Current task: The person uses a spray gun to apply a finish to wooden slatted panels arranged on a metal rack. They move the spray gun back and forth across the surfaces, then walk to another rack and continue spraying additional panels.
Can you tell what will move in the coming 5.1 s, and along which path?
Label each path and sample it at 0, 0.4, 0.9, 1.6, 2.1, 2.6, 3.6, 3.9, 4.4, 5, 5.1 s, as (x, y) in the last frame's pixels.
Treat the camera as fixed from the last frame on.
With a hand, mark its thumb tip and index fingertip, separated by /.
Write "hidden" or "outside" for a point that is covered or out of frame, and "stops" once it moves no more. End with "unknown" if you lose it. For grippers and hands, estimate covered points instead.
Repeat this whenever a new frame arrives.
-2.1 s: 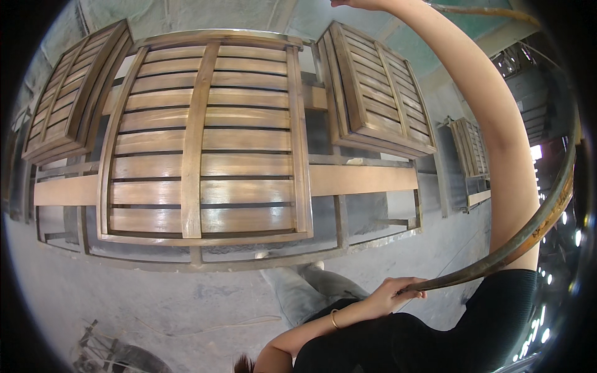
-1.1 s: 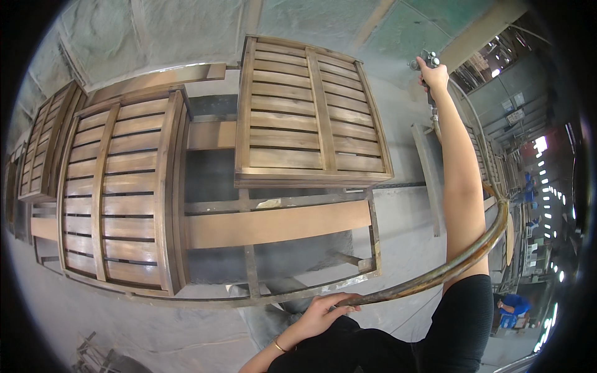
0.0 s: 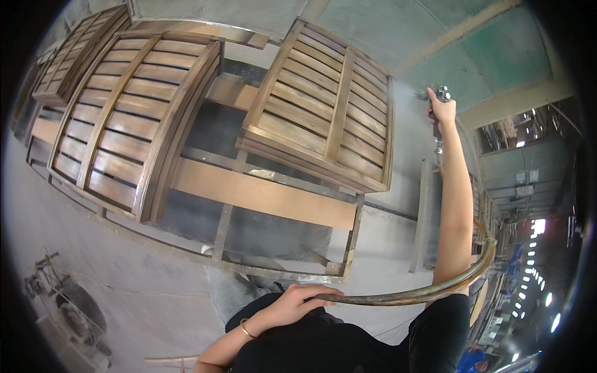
metal spray gun: (438, 99) (381, 47) (455, 128) (463, 158) (435, 141) (459, 168) (484, 208) (459, 211) (414, 190) (425, 194) (423, 209)
stained spray hose: (457, 283) (443, 281) (462, 313) (465, 343) (458, 334) (474, 343) (471, 358) (464, 327) (462, 250) (469, 245) (469, 245)
left hand: (328, 305)/(340, 293) (333, 309)/(344, 296) (344, 319)/(358, 309) (359, 334)/(374, 326) (367, 336)/(381, 328) (375, 337)/(388, 330) (390, 347)/(401, 342) (403, 330)/(407, 324) (430, 278)/(428, 275) (436, 271)/(436, 267) (437, 271)/(436, 268)
right hand: (427, 88)/(431, 99) (382, 41)/(379, 51) (442, 116)/(445, 127) (449, 149)/(454, 153) (440, 137)/(432, 143) (454, 157)/(453, 163) (481, 191)/(478, 201) (455, 216)/(455, 219) (413, 195)/(412, 189) (426, 201)/(424, 194) (425, 216)/(422, 207)

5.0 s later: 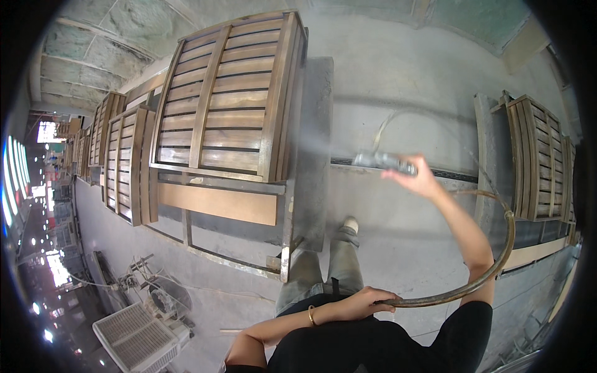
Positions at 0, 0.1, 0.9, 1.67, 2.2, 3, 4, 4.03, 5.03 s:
metal spray gun: (384, 163) (381, 192) (402, 118) (415, 88) (395, 294) (301, 345) (294, 353) stops
stained spray hose: (485, 277) (488, 274) (500, 264) (488, 263) outside (302, 339) (292, 346) (293, 346) (296, 350)
left hand: (393, 310)/(401, 301) (395, 311)/(402, 303) (405, 308)/(412, 296) (397, 303)/(402, 296) (342, 342)/(352, 339) (283, 280)/(283, 277) (304, 320)/(304, 319) (304, 319)/(305, 317) (311, 325)/(311, 323)
right hand: (385, 176)/(385, 163) (383, 206)/(382, 188) (401, 134)/(401, 129) (410, 99)/(415, 96) (392, 286)/(386, 291) (297, 342)/(294, 341) (291, 351)/(291, 350) stops

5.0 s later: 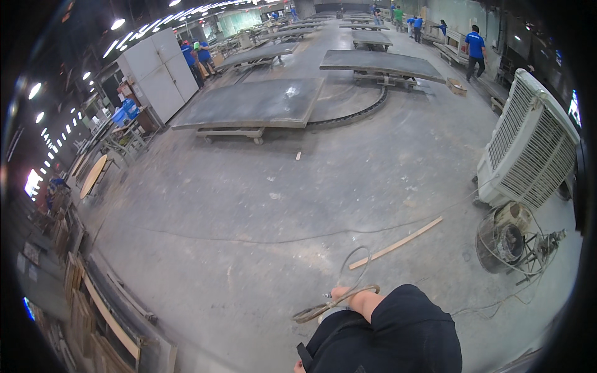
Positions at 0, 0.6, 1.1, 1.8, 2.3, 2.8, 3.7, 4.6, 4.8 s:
stained spray hose: (331, 303) (334, 305) (330, 302) (327, 295) (322, 296) (318, 291) (317, 289) (317, 295) (315, 296)
left hand: (305, 355)/(306, 353) (307, 360)/(307, 359) (317, 365)/(316, 364) (317, 368)/(316, 366) (314, 367)/(313, 365) (309, 364)/(308, 362) (311, 363)/(312, 362) (308, 362)/(308, 361) (304, 362)/(305, 360)

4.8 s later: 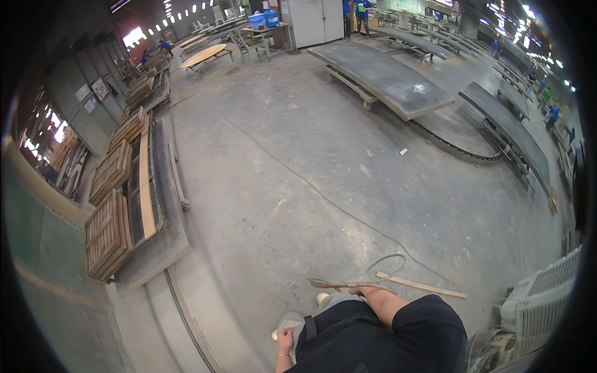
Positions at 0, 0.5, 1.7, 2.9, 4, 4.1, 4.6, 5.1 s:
metal spray gun: hidden (356, 280) (334, 255) (275, 255) hidden hidden hidden (248, 237)
stained spray hose: (343, 285) (348, 270) (359, 272) (336, 292) (269, 281) (266, 281) (264, 268) (255, 254)
left hand: (290, 329)/(291, 327) (212, 310)/(216, 282) (187, 313)/(184, 283) (184, 314)/(185, 277) (192, 310)/(215, 244) (193, 312)/(213, 245) (205, 289)/(226, 233) (183, 279)/(216, 223)
right hand: (349, 291)/(351, 291) (357, 290)/(358, 286) (336, 264)/(337, 259) (278, 258)/(268, 245) (228, 248)/(223, 244) (226, 248)/(221, 245) (233, 237)/(229, 234) (228, 227)/(224, 222)

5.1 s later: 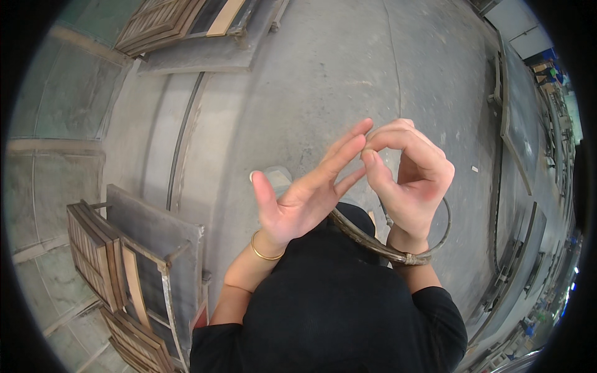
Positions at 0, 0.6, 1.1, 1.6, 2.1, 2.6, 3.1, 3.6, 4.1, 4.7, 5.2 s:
metal spray gun: (385, 211) (379, 195) (374, 182) (364, 180) (372, 161) (371, 155) (383, 136) (377, 111) (381, 106) (377, 94) (382, 88)
stained spray hose: (375, 245) (370, 228) (370, 219) (371, 206) (372, 191) (376, 180) (385, 160) (384, 135) (386, 127) (386, 115) (388, 106)
left hand: (227, 179)/(363, 141) (238, 161)/(352, 121) (235, 155)/(353, 113) (252, 124)/(345, 104) (250, 121)/(349, 93) (265, 110)/(353, 85) (265, 80)/(356, 62) (331, 101)/(361, 49) (296, 62)/(363, 57) unknown
right hand: (367, 156)/(373, 150) (359, 135)/(361, 127) (360, 129)/(363, 121) (354, 120)/(357, 111) (354, 105)/(356, 97) (360, 96)/(361, 89) (367, 81)/(366, 75) (365, 64)/(366, 57) (367, 58)/(368, 54) (362, 51)/(362, 44) (365, 45)/(364, 38)

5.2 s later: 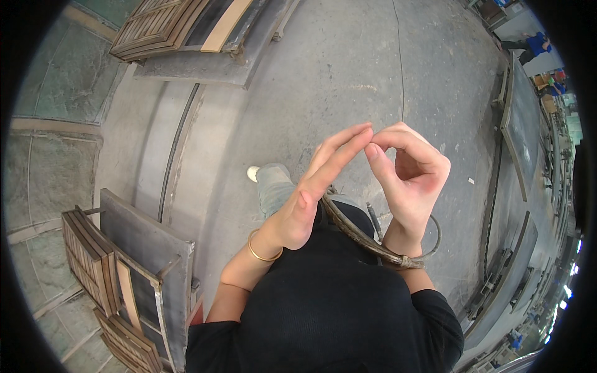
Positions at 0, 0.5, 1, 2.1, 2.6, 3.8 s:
metal spray gun: (374, 220) (380, 193) (392, 169) hidden hidden (380, 185)
stained spray hose: (373, 246) (383, 225) (393, 196) (393, 197) (400, 181) (381, 185)
left hand: (298, 192)/(363, 138) (315, 164)/(371, 124) (293, 103)/(379, 97) (336, 96)/(366, 82) (328, 73)/(370, 71) (394, 185)/(393, 183)
right hand: (370, 150)/(371, 142) (380, 131)/(380, 125) (387, 108)/(387, 102) (370, 95)/(366, 89) (373, 81)/(369, 76) (375, 184)/(377, 179)

